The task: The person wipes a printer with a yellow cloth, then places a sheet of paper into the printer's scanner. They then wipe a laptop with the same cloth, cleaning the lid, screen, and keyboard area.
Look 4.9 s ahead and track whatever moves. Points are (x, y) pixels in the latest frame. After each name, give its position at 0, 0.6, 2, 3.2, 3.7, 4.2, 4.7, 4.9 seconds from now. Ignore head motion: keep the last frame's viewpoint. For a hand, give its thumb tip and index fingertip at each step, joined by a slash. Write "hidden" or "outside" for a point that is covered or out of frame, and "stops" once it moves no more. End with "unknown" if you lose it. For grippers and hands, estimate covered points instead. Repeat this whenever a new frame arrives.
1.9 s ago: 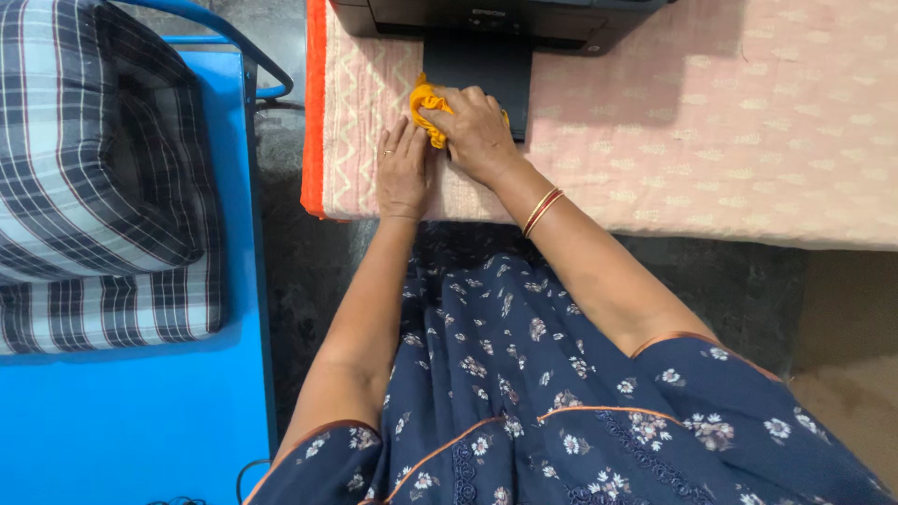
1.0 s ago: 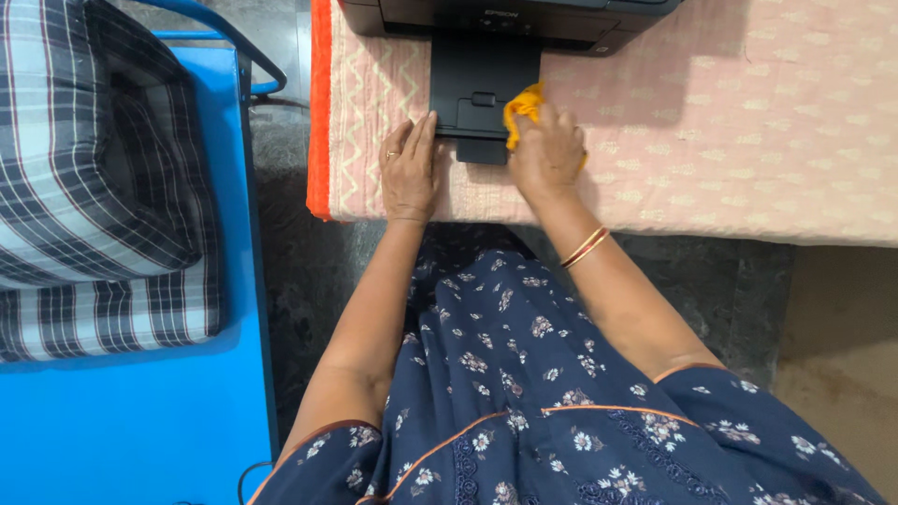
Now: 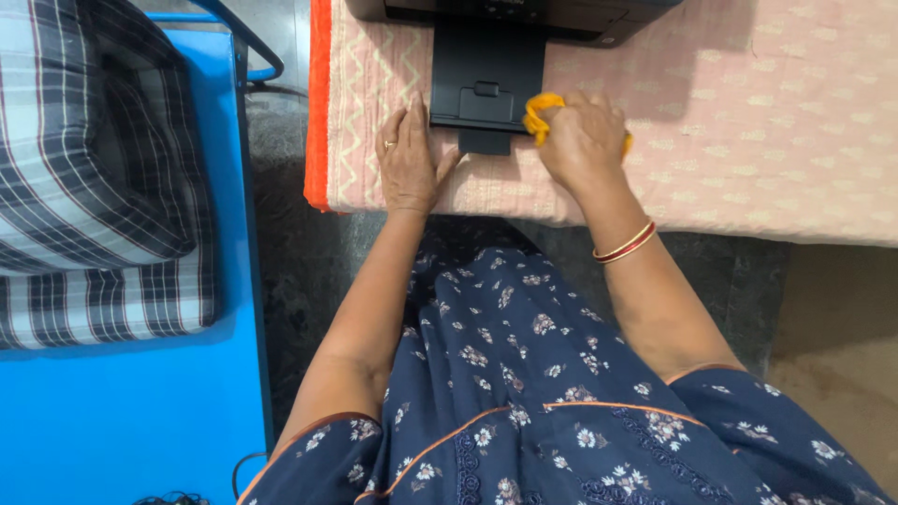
yellow cloth: (550, 116) (510, 77) (597, 8) outside outside stops
left hand: (456, 154)/(415, 100) (456, 151)/(419, 108) outside outside outside outside outside outside
right hand: (541, 138)/(541, 113) (507, 115)/(500, 80) outside outside outside outside outside outside

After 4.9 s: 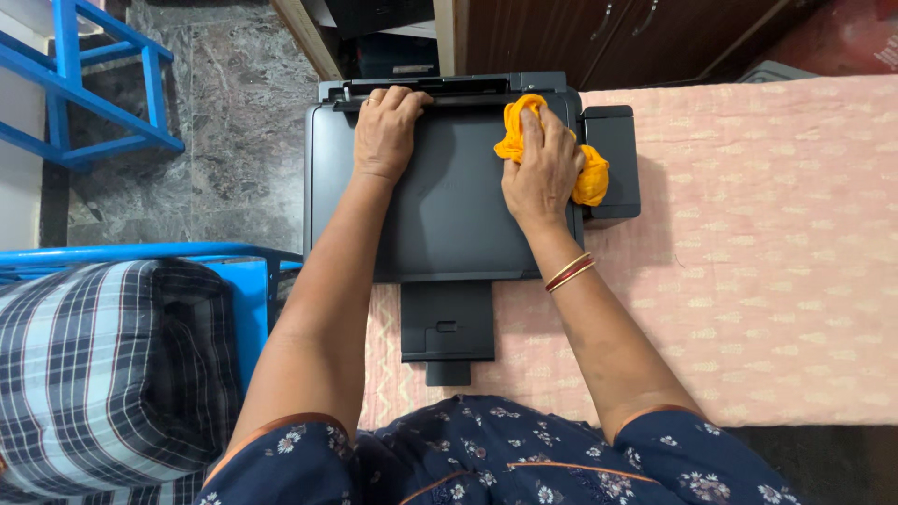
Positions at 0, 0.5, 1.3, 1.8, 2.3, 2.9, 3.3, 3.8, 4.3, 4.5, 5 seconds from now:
yellow cloth: (553, 150) (555, 137) (558, 132) (556, 134) (561, 131) (558, 130) (505, 105) (433, 96) (479, 37) (377, 29) outside
black printer paper support: (431, 81) (431, 81) (431, 66) hidden hidden (423, 42) stops
left hand: (420, 106)/(428, 97) (421, 116)/(431, 104) (425, 55)/(424, 53) unknown
right hand: (511, 155)/(524, 108) (499, 148)/(477, 109) (498, 147)/(477, 109) (497, 149)/(477, 110) (502, 145)/(480, 107) (507, 140)/(487, 99) (465, 102)/(444, 70) (426, 119)/(410, 97) (472, 50)/outside (378, 57)/(359, 4) (432, 17)/outside

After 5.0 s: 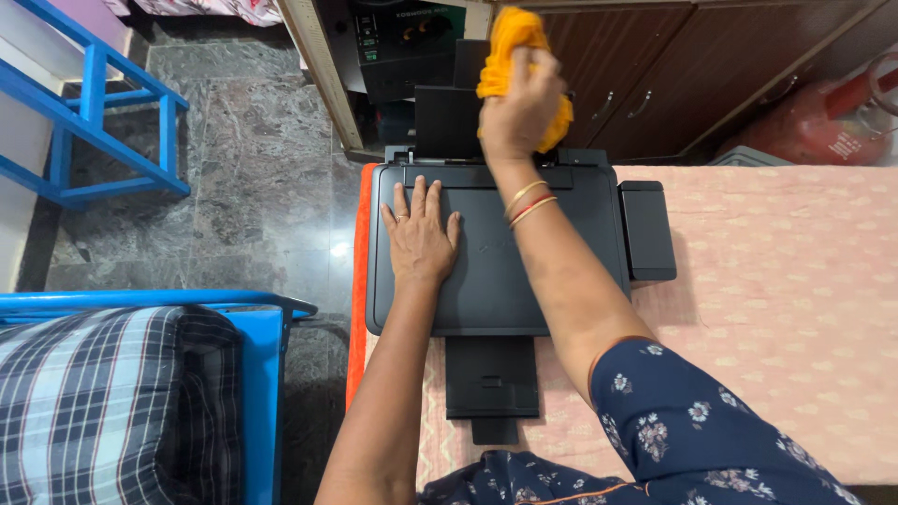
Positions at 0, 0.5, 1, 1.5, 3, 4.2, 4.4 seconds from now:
yellow cloth: (521, 73) (554, 125) (438, 133) (595, 133) (619, 243) (488, 191) (467, 244)
narrow black printer feed flap: (487, 177) (487, 177) (487, 177) (487, 177) (498, 173) (527, 174) (527, 174)
left hand: (457, 214)/(433, 181) (452, 211)/(429, 178) (456, 214)/(431, 176) (457, 209)/(434, 177) (475, 202)/(472, 173) (413, 265)/(400, 235) (415, 265)/(404, 242)
right hand: (504, 93)/(518, 51) (528, 141)/(521, 128) (419, 155)/(399, 141) (579, 143)/(589, 115) (589, 270)/(606, 246) (460, 229)/(459, 211) (450, 284)/(439, 264)

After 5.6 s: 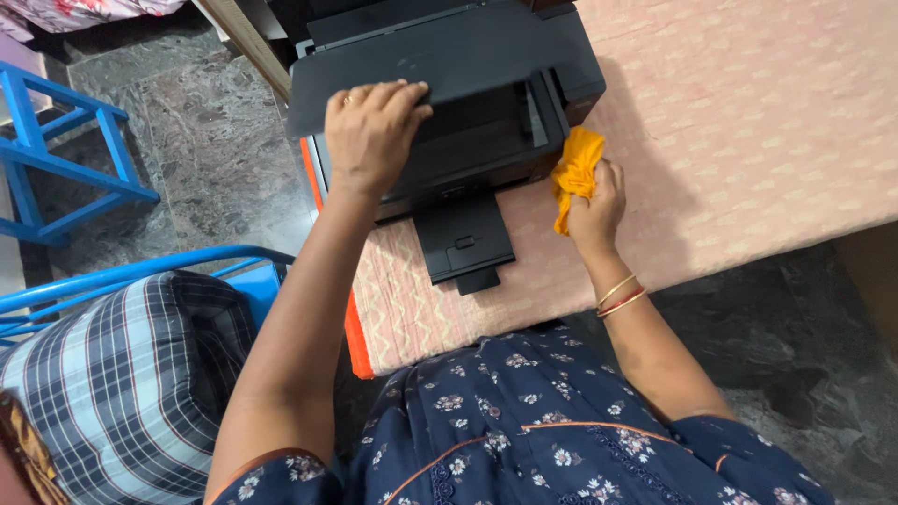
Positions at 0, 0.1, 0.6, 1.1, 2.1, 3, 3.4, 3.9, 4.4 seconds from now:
yellow cloth: (577, 171) (571, 157) (467, 148) (525, 87) (386, 182) (506, 97) (492, 47) (341, 90) (383, 193)
black printer scanner lid: (421, 67) (429, 56) outside outside (415, 4) (416, 1) (421, 3) hidden hidden
left hand: (428, 109)/(418, 85) (427, 89)/(418, 69) (414, 14)/outside (413, 5)/outside (414, 17)/(403, 5) stops
right hand: (580, 183)/(586, 160) (575, 169)/(582, 142) (452, 173)/(446, 146) (515, 78)/(529, 38) (377, 199)/(365, 175) (503, 140)/(516, 105) (483, 60)/(497, 20) (303, 96)/(317, 66) (366, 221)/(364, 195)

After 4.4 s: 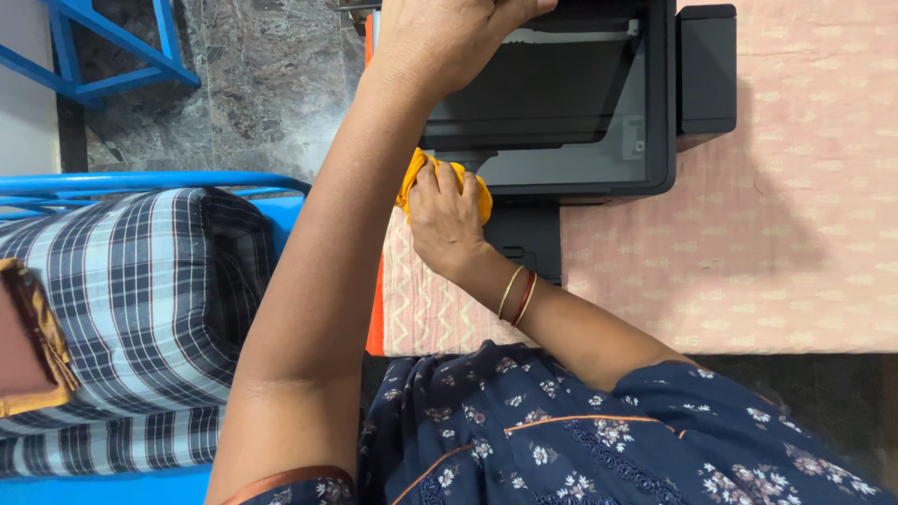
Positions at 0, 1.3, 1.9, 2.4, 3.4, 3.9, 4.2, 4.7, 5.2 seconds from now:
yellow cloth: (441, 185) (610, 47) (489, 212) (521, 215) (534, 158) (473, 59) (625, 17) outside outside
black printer scanner lid: hidden outside (525, 84) (508, 86) stops
left hand: (548, 2)/(518, 1) (545, 18)/(534, 2) (524, 161)/(526, 127) (510, 190)/(513, 154) (427, 165)/(393, 122) (397, 165)/(372, 124) (382, 158)/(357, 118) (384, 163)/(361, 122) (384, 163)/(363, 122)
right hand: (414, 211)/(420, 182) (629, 77)/(631, 49) (466, 219)/(466, 198) (512, 216)/(519, 203) (500, 174)/(526, 135) (449, 85)/(438, 46) (611, 38)/outside outside outside

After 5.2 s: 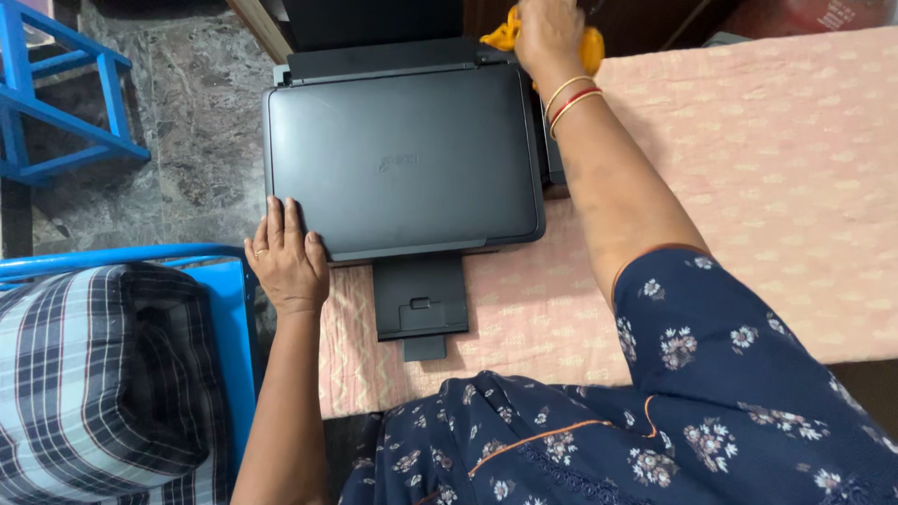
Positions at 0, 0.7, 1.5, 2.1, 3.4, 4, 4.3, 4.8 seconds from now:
yellow cloth: (547, 42) (569, 157) (579, 218) (585, 256) (518, 323) (459, 353) (498, 338) (518, 316)
left hand: (312, 236)/(288, 202) (312, 234)/(286, 201) (432, 198)/(406, 153) (355, 273)/(341, 253) (379, 306)/(378, 285) (380, 307)/(378, 284) (383, 307)/(373, 284) (397, 330)/(384, 314)
right hand: (521, 31)/(514, 15) (569, 179)/(551, 160) unknown

